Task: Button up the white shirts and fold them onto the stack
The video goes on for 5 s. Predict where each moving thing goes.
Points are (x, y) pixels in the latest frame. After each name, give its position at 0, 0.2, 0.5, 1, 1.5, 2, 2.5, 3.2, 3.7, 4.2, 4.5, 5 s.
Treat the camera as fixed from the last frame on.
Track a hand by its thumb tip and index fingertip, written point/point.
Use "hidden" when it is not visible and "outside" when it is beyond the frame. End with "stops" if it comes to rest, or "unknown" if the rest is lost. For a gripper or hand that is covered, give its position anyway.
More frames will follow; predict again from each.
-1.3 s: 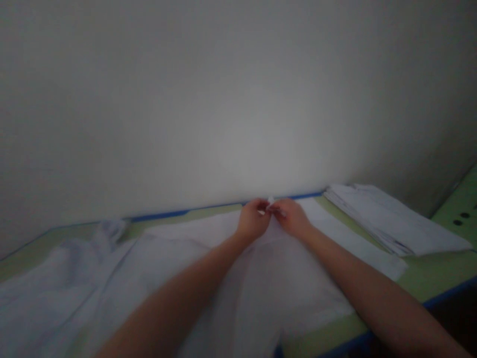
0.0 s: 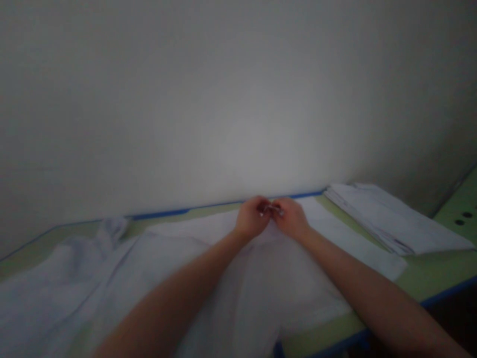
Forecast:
white button-up shirt: (253, 279) (253, 280) (253, 281) (253, 282) (252, 282) (252, 283) (252, 284) (252, 285) (251, 287) stops
left hand: (268, 211)/(269, 206) (268, 208)/(270, 205) (265, 210)/(269, 206) (266, 212)/(269, 210) (269, 208)/(273, 203) (271, 212)/(270, 203) (268, 214)/(262, 216) (272, 211)/(265, 206) (273, 214)/(271, 207) (271, 209)/(267, 207) (270, 210)/(267, 208) (270, 215)/(269, 213)
right hand: (274, 211)/(271, 208) (274, 210)/(273, 208) (271, 211)/(271, 209) (271, 215)/(268, 212) (279, 209)/(278, 205) (278, 210)/(276, 200) (277, 215)/(273, 213) (283, 210)/(280, 210) (285, 211)/(280, 209) (283, 207)/(286, 208) (278, 212)/(274, 205) (277, 218)/(271, 215)

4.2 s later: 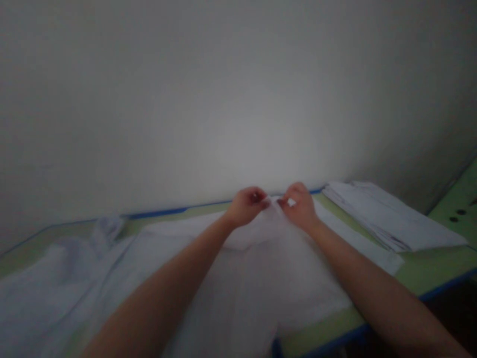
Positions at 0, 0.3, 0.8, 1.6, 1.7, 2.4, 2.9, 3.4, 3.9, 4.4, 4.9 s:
white button-up shirt: (251, 277) (251, 278) (250, 280) (249, 282) (249, 282) (248, 284) (249, 285) (248, 286) (248, 288) stops
left hand: (269, 204)/(265, 202) (268, 205)/(265, 203) (268, 210)/(267, 208) (266, 207)/(265, 202) (266, 208)/(267, 202) (263, 212)/(264, 214) (267, 211)/(267, 207) (267, 204)/(268, 209) (272, 212)/(269, 213) (269, 212)/(270, 212) (267, 208)/(269, 205)
right hand: (281, 201)/(283, 203) (276, 207)/(272, 200) (275, 212)/(269, 209) (281, 206)/(283, 211) (281, 207)/(279, 206) (273, 223)/(269, 210) (271, 213)/(274, 208) (270, 211)/(271, 210) (274, 213)/(276, 216) (277, 211)/(274, 214) (269, 211)/(272, 207)

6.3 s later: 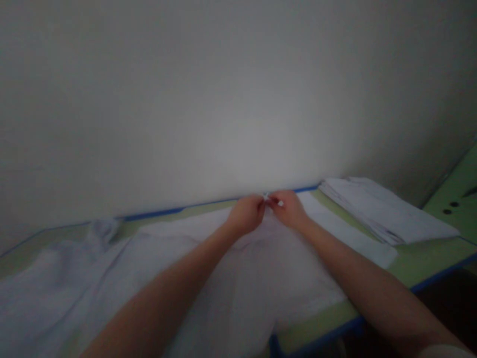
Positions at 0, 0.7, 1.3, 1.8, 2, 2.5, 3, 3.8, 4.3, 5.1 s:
left hand: (265, 205)/(263, 210) (266, 214)/(266, 212) (263, 206)/(262, 214) (268, 204)/(265, 209) (267, 206)/(268, 205) (255, 201)/(253, 203) (256, 209)/(253, 211) (266, 208)/(266, 207) (263, 205)/(259, 208) (268, 208)/(270, 196)
right hand: (267, 203)/(269, 206) (272, 204)/(269, 209) (269, 204)/(269, 208) (271, 202)/(270, 203) (273, 202)/(271, 204) (275, 195)/(275, 198) (278, 200)/(279, 195) (268, 207)/(268, 203) (270, 203)/(273, 194) (270, 207)/(268, 188)

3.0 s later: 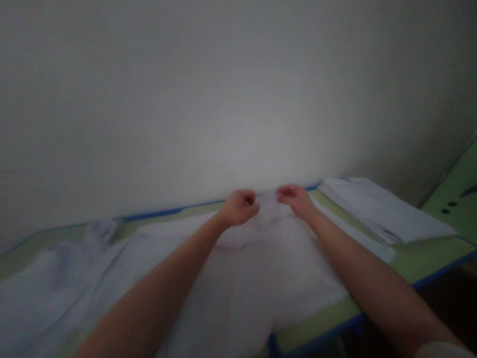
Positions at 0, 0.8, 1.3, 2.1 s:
left hand: (256, 207)/(253, 209) (265, 206)/(266, 205) (262, 204)/(259, 206) (267, 206)/(269, 194)
right hand: (277, 199)/(279, 193) (267, 206)/(268, 202) (270, 201)/(272, 193) (269, 206)/(267, 187)

